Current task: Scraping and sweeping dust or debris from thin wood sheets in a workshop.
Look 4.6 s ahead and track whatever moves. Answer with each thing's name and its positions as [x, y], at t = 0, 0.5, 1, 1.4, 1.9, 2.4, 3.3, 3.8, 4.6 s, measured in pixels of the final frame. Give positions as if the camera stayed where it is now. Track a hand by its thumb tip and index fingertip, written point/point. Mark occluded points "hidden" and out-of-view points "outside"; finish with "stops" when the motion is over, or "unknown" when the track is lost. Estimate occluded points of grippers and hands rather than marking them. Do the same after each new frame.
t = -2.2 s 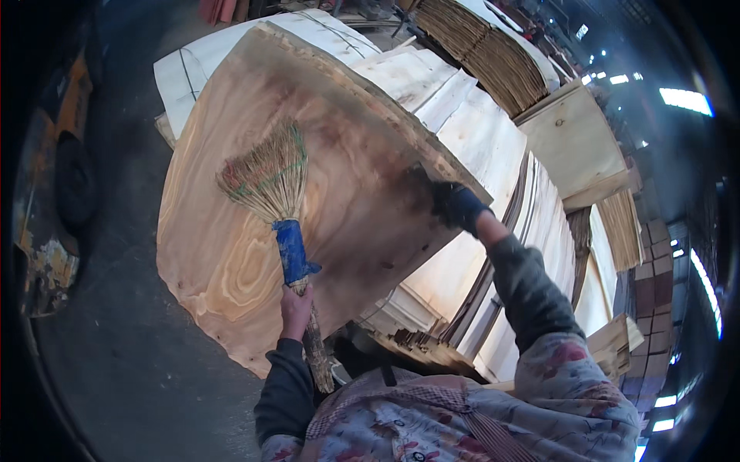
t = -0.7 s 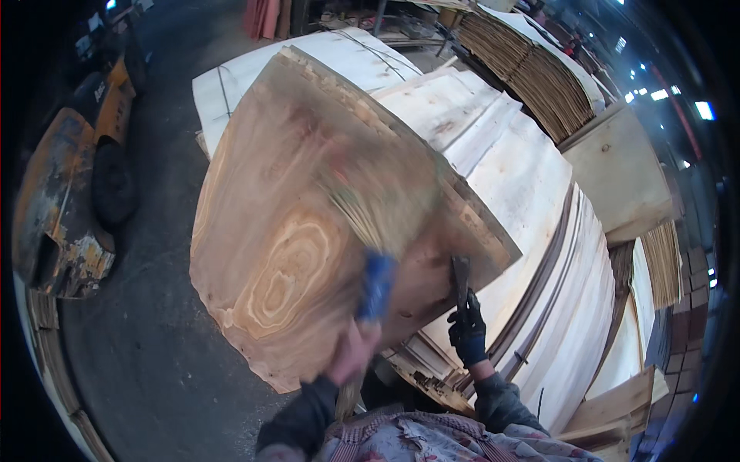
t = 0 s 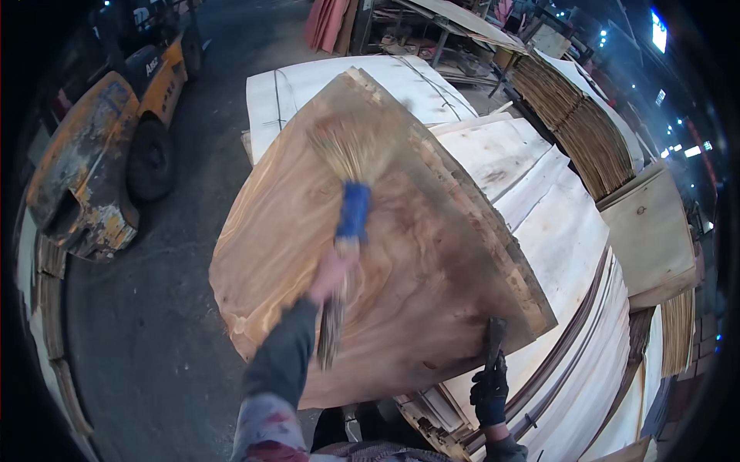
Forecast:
straw broom with blue collar: [353, 211] [366, 267] [343, 295] [254, 338] [343, 337] [378, 405] [163, 452] [140, 433] outside
metal hand scraper: [495, 344] [499, 353] [505, 340] [510, 339] [519, 381] [533, 425] [495, 345] [421, 398] hidden
reddish veneer sheet with oval grain: [370, 248] [370, 248] [370, 248] [370, 248] [370, 248] [370, 248] [337, 263] [313, 295] outside
left hand: [359, 259]/[354, 258] [361, 304]/[352, 290] [352, 327]/[337, 312] [269, 356]/[272, 360] [335, 371]/[330, 362] [352, 434]/[350, 414] outside [158, 459]/[162, 458] outside
right hand: [485, 376]/[500, 354] [491, 381]/[502, 363] [496, 368]/[513, 351] [501, 377]/[503, 362] [510, 406]/[519, 386] [511, 444]/[521, 431] [471, 342]/[475, 347] [405, 395]/[422, 385] unknown

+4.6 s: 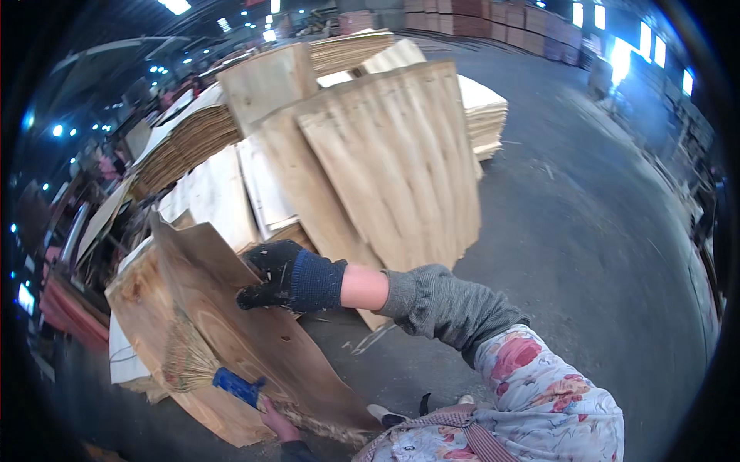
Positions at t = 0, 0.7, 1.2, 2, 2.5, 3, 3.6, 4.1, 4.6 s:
straw broom with blue collar: [237, 386] [347, 290] [383, 218] [416, 148] [416, 185] [410, 238] [414, 278] [429, 273] [434, 279]
metal hand scraper: [252, 268] [538, 98] [519, 87] [511, 82] [510, 150] [475, 220] [368, 106] [355, 98] [363, 119]
reddish veneer sheet with oval grain: [249, 329] [342, 214] [431, 169] [461, 120] [423, 119] stops
left hand: [263, 402]/[265, 398] [382, 281]/[381, 277] [411, 220]/[409, 222] [443, 158]/[438, 162] [447, 194]/[439, 198] [445, 246]/[436, 250] [453, 282]/[444, 293] [469, 267]/[465, 280] [471, 274]/[464, 287]
right hand: [245, 298]/[250, 269] [539, 130]/[529, 113] [524, 87]/[516, 79] [509, 81]/[506, 79] [510, 157]/[508, 159] [481, 234]/[477, 232] [373, 114]/[367, 110] [363, 108]/[359, 106] [372, 127]/[362, 120]

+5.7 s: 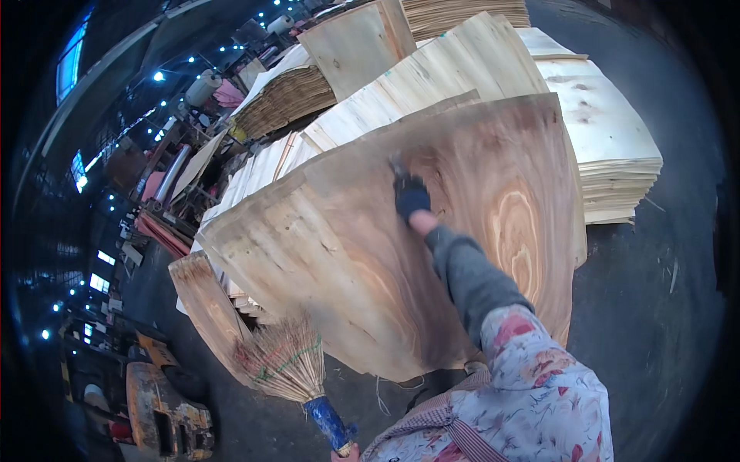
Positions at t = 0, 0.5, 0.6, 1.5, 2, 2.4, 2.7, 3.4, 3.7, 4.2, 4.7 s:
straw broom with blue collar: [326, 420] [344, 403] [344, 399] [347, 445] [334, 423] [331, 409] [333, 411] [345, 437] outside outside [254, 443]
metal hand scraper: [398, 167] [437, 152] [434, 174] [442, 166] [446, 162] [457, 155] [457, 144] [447, 332] [401, 351] [344, 372] [298, 351]
left hand: [356, 443]/[345, 444] [365, 429]/[355, 427] [365, 429]/[355, 429] outside [354, 432]/[347, 434] [350, 423]/[342, 424] [352, 431]/[344, 432] outside outside outside [268, 454]/[271, 458]
right hand: [398, 187]/[399, 177] [435, 162]/[437, 147] [434, 171]/[439, 159] [429, 169]/[430, 171] [442, 175]/[446, 172] [455, 156]/[454, 150] [453, 153]/[452, 149] [448, 347]/[446, 346] [404, 363]/[409, 363] [349, 380]/[350, 381] [299, 364]/[302, 363]

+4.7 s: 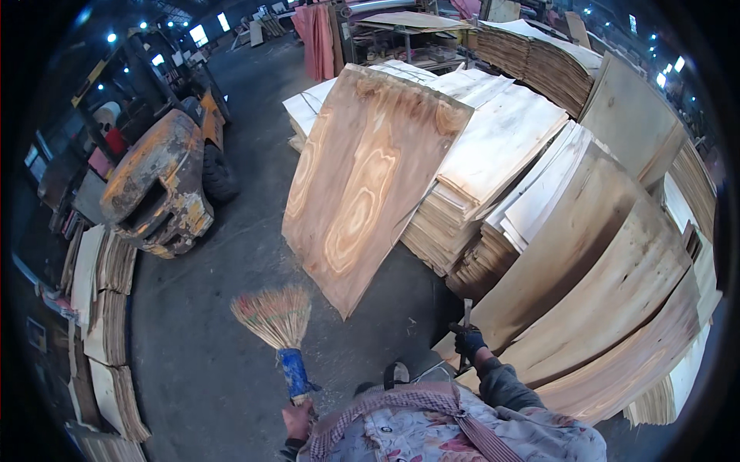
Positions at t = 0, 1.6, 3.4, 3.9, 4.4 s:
straw broom with blue collar: [294, 371] [318, 229] [324, 213] [325, 223] [326, 227]
metal hand scraper: [466, 316] [451, 133] [400, 99] [392, 97] [385, 89]
left hand: [309, 401]/[306, 405] [330, 246]/[322, 253] [333, 223]/[327, 228] [331, 235]/[324, 239] [332, 239]/[324, 244]
right hand: [453, 329]/[456, 330] [450, 140]/[450, 144] [408, 104]/[408, 106] [393, 98]/[393, 102] [386, 96]/[387, 97]

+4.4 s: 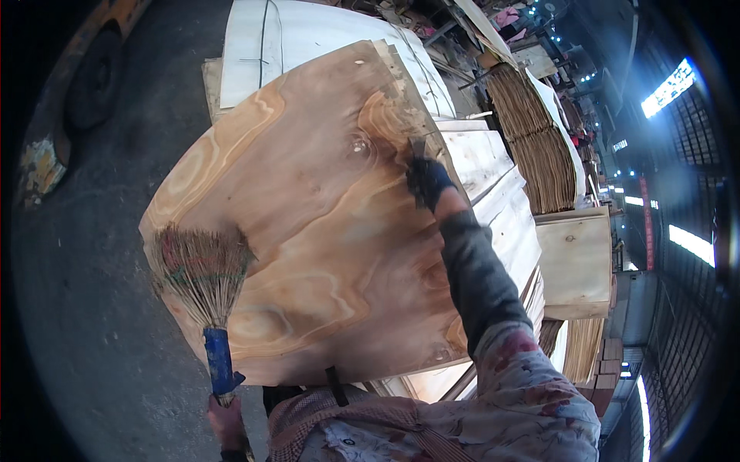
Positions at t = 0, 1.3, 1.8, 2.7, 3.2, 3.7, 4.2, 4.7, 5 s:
straw broom with blue collar: [219, 359] [360, 209] [372, 263] [269, 262] [276, 260] [270, 262] [271, 259] [209, 291] [172, 368]
metal hand scraper: [417, 154] [407, 303] [445, 300] [373, 137] [387, 117] [375, 126] [375, 133] [445, 361] [457, 341]
left hand: [235, 401]/[222, 399] [331, 240]/[322, 228] [347, 302]/[333, 279] [293, 291]/[282, 285] [298, 291]/[288, 285] [295, 293]/[284, 288] [294, 290]/[284, 284] [223, 329]/[213, 319] [185, 394]/[173, 385]
right hand: [409, 166]/[409, 174] [404, 330]/[399, 321] [440, 330]/[436, 323] [375, 144]/[371, 149] [384, 128]/[381, 132] [377, 128]/[374, 134] [372, 151]/[370, 158] [424, 378]/[429, 374] [444, 352]/[444, 345]

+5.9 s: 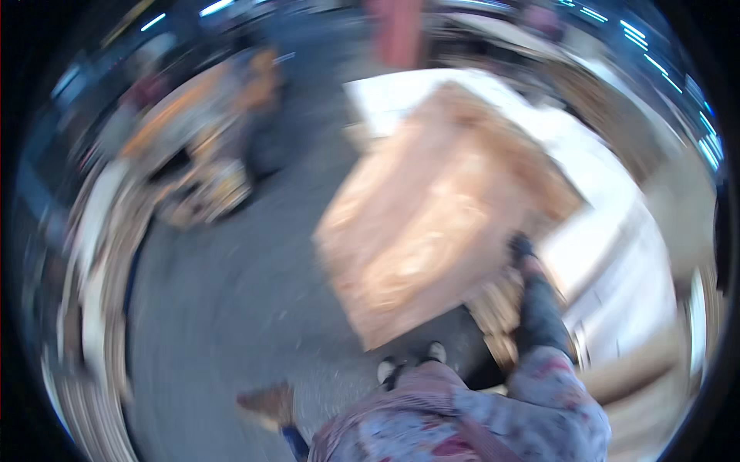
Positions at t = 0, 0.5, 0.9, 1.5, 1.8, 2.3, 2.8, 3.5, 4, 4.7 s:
straw broom with blue collar: [295, 440] [286, 399] [302, 386] [312, 349] [318, 324] [330, 355] [329, 366] [310, 350] [278, 322] [320, 317]
metal hand scraper: hidden hidden hidden [545, 224] [551, 199] [546, 201] [571, 180] [574, 206] [513, 249] outside
reddish veneer sheet with orange streaks: [434, 214] [434, 214] [434, 214] [434, 214] [434, 214] [434, 214] [432, 211] [442, 208] [433, 217] [433, 241]
left hand: [263, 403]/[262, 395] [287, 394]/[287, 388] [318, 406]/[309, 404] [311, 294]/[311, 290] [326, 271]/[325, 268] [336, 315]/[334, 314] [332, 305]/[331, 304] [321, 329]/[321, 328] [296, 294]/[299, 293] [330, 356]/[344, 345]
right hand: [511, 238]/[509, 232] [564, 242]/[559, 241] [577, 205]/[571, 205] [539, 221]/[535, 223] [552, 195]/[546, 201] [546, 197]/[541, 201] [564, 191]/[566, 189] [564, 213]/[565, 214] [507, 264]/[516, 254] outside

